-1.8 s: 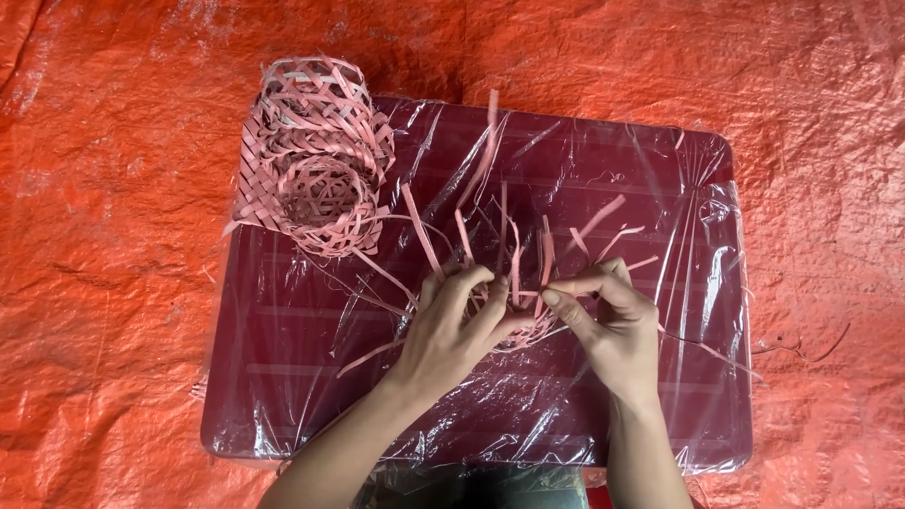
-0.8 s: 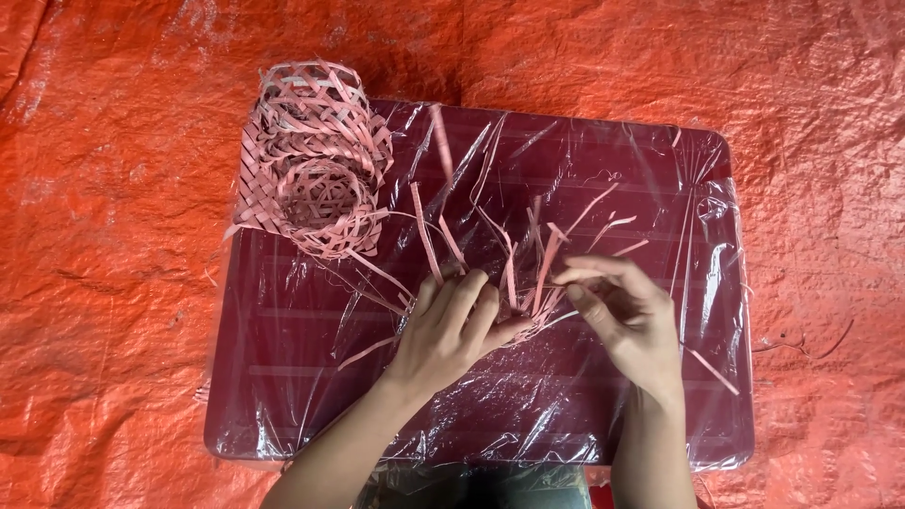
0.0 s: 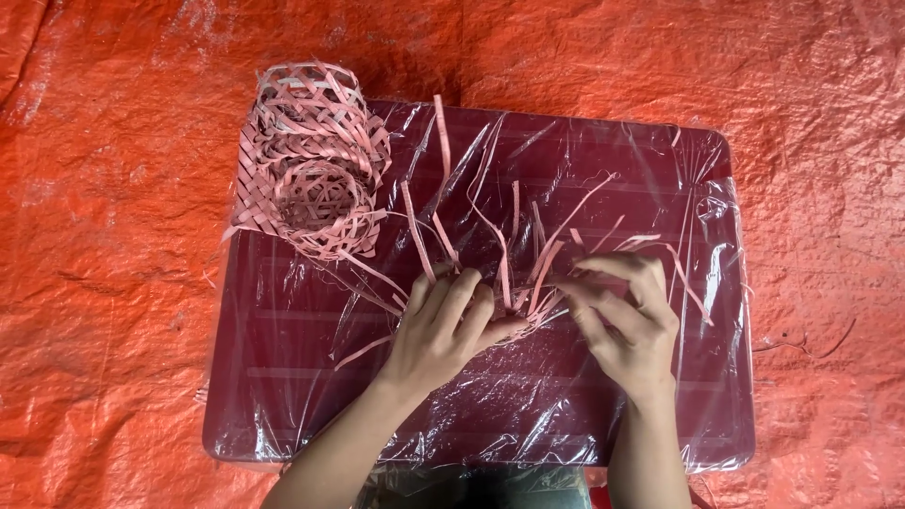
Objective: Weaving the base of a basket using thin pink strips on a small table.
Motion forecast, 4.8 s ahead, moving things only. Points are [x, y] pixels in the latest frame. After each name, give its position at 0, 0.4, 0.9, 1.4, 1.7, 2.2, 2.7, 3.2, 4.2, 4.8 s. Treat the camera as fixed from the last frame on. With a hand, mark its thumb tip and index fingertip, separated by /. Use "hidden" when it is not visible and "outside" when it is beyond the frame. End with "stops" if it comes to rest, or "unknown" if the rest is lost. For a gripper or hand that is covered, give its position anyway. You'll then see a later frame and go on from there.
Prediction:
left hand: [523, 319]/[484, 294] [519, 312]/[475, 291] [517, 316]/[484, 274] [506, 318]/[504, 278] [508, 314]/[504, 281] [510, 314]/[500, 278] [507, 314]/[495, 293] [507, 316]/[495, 299] [489, 307]/[495, 270] [485, 308]/[522, 285]
right hand: [574, 287]/[561, 289] [539, 313]/[538, 296] [510, 326]/[510, 298] [522, 314]/[522, 287] [524, 309]/[521, 291] [520, 313]/[519, 286] [515, 314]/[520, 295] [511, 315]/[517, 286] [514, 306]/[500, 299] [512, 313]/[507, 302]

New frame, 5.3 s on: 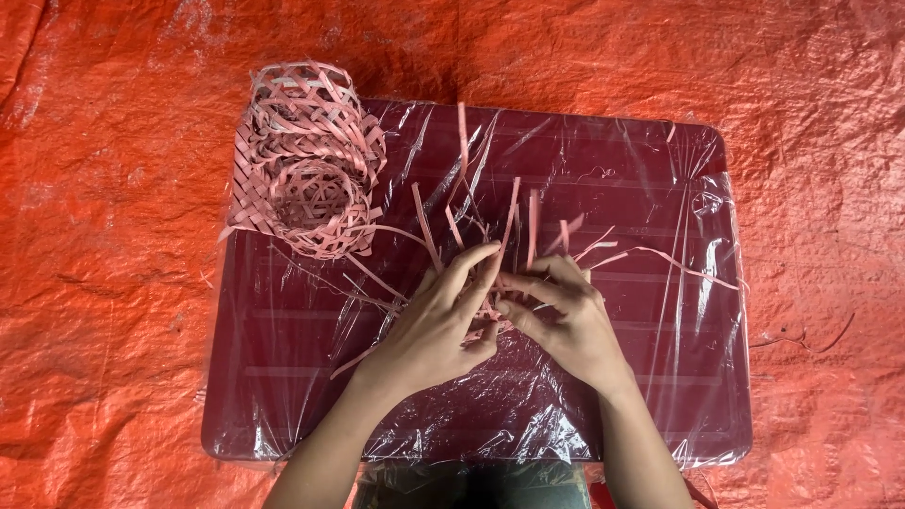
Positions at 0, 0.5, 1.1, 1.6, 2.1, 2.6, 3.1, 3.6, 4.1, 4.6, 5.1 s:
left hand: [488, 327]/[506, 250] [481, 329]/[503, 246] [482, 319]/[480, 287] [463, 309]/[484, 302] [486, 311]/[486, 281] [487, 312]/[500, 274] [487, 315]/[502, 286] [489, 313]/[500, 295] [489, 306]/[488, 300] [486, 304]/[486, 285] [496, 310]/[519, 295]
right hand: [501, 308]/[497, 281] [498, 323]/[502, 282] [502, 317]/[506, 289] [501, 319]/[503, 297] [495, 316]/[495, 286] [502, 321]/[497, 292] [525, 288]/[544, 249] [520, 289]/[518, 285] [512, 296]/[511, 296] [510, 300]/[504, 305] [507, 307]/[505, 297]

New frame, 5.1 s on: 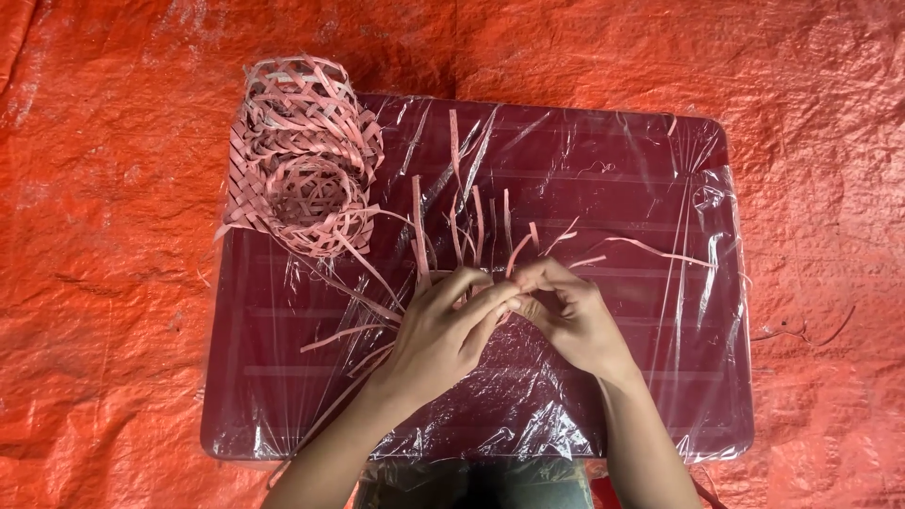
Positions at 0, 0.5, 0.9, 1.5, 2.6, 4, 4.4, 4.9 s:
partly woven pink basket with loose strip ends: [488, 297] [511, 307] [510, 306] [585, 291] [520, 267] [512, 265] stops
left hand: [496, 307]/[520, 292] [505, 327]/[524, 314] [509, 343]/[500, 310] [588, 297]/[624, 289] [511, 283]/[516, 248] [494, 281]/[509, 258] [499, 278]/[485, 246] [502, 277]/[493, 255]
right hand: [508, 304]/[506, 294] [544, 315]/[548, 311] [511, 335]/[524, 303] [606, 290]/[641, 302] [524, 285]/[529, 249] [522, 281]/[520, 261] [520, 274]/[519, 256] [524, 277]/[518, 254]

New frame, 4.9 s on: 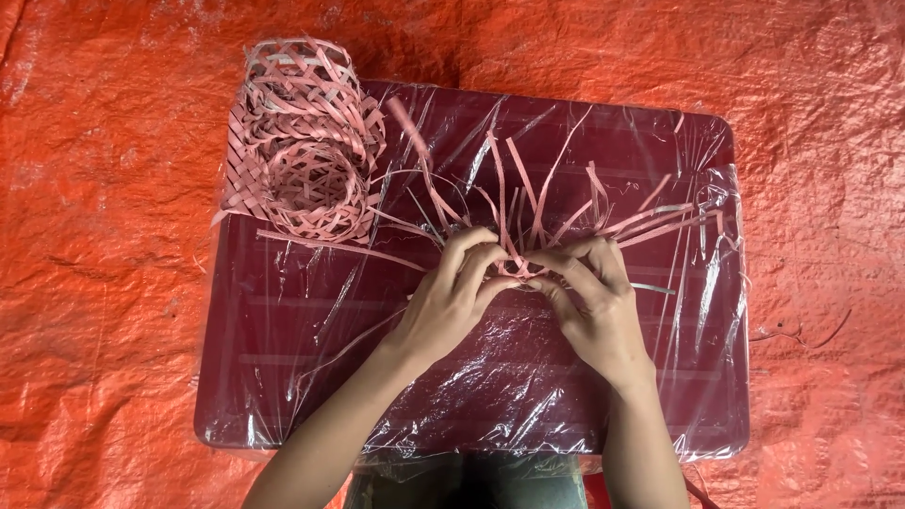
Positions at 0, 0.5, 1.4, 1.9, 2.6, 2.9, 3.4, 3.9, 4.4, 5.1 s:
partly woven pink basket with loose strip ends: [520, 263] [518, 263] [525, 260] [530, 260] [582, 240] [570, 266] [522, 255] [512, 249] [547, 272] [548, 271]
long thin pink strip: hidden hidden hidden hidden hidden hidden hidden hidden [653, 145] [695, 208]
left hand: [511, 279]/[503, 257] [507, 280]/[503, 262] [519, 281]/[526, 250] [519, 278]/[529, 255] [556, 242]/[497, 187] [543, 276]/[501, 238] [518, 281]/[459, 233] [509, 265]/[480, 228] [545, 291]/[541, 254] [545, 292]/[562, 262]
right hand: [535, 280]/[529, 256] [530, 280]/[521, 264] [538, 271]/[549, 239] [658, 268]/[704, 255] [689, 337]/[782, 343] [602, 288]/[673, 261] [558, 279]/[582, 244] [553, 256]/[567, 237] [579, 269]/[583, 260] [564, 266]/[566, 255]

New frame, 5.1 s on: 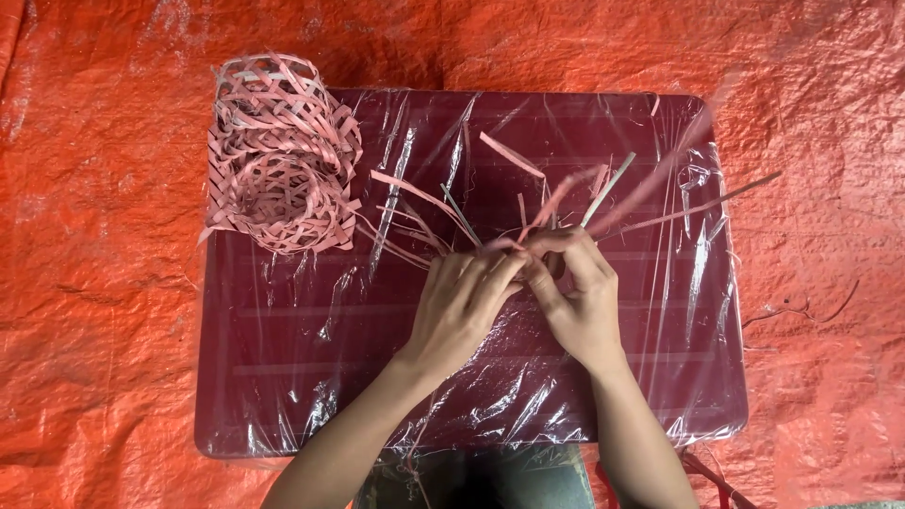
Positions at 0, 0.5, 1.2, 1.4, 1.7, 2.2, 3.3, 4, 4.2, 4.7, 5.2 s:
partly woven pink basket with loose strip ends: [509, 262] [506, 261] [504, 262] [505, 263] [505, 263] [505, 267] [497, 272] [500, 276] [500, 274] [499, 277] [509, 283]
long thin pink strip: [643, 188] [637, 185] [628, 181] [634, 195] [643, 219] [677, 191] [638, 223] [625, 255] [628, 252] [626, 246] [618, 261]
left hand: [511, 282]/[520, 252] [510, 278]/[515, 244] [507, 281]/[515, 250] [509, 280]/[511, 253] [506, 276]/[506, 246] [506, 278]/[520, 252] [502, 278]/[499, 283] [487, 267]/[487, 273] [487, 264]/[485, 271] [495, 267]/[498, 266] [510, 280]/[510, 280]
right hand: [524, 255]/[523, 244] [528, 258]/[525, 257] [529, 253]/[517, 253] [522, 265]/[522, 265] [519, 274]/[517, 257] [536, 254]/[530, 246] [508, 288]/[511, 272] [528, 261]/[522, 264] [524, 261]/[519, 267] [514, 274]/[515, 268] [544, 252]/[557, 231]

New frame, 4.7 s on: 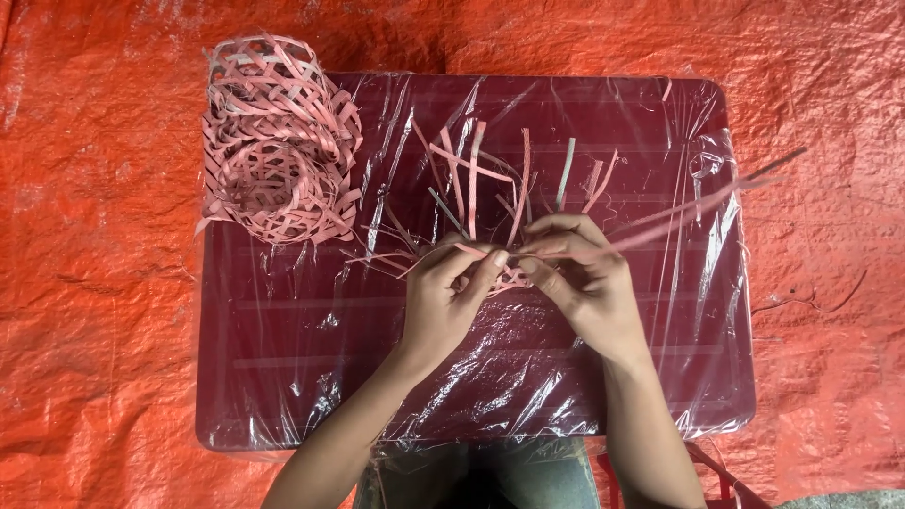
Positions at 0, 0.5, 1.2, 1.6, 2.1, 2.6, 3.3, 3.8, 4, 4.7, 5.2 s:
long thin pink strip: [636, 238] [628, 253] [626, 254] [624, 254] [620, 256] [599, 260] [611, 190] [570, 206] [573, 213] [568, 259] [577, 265]
left hand: [500, 259]/[503, 258] [515, 272]/[515, 272] [516, 272]/[521, 266] [513, 271]/[519, 271] [505, 267]/[504, 273] [509, 269]/[501, 271] [490, 250]/[488, 257] [502, 259]/[494, 262] [504, 263]/[497, 264] [525, 287]/[500, 265] [529, 306]/[509, 248]
right hand: [520, 265]/[520, 259] [550, 243]/[565, 221] [549, 248]/[564, 210] [547, 253]/[548, 218] [530, 270]/[544, 266] [601, 220]/[566, 235] [601, 250]/[561, 232] [557, 252]/[565, 213] [555, 236]/[561, 213] [552, 261]/[558, 274] [550, 258]/[569, 272]

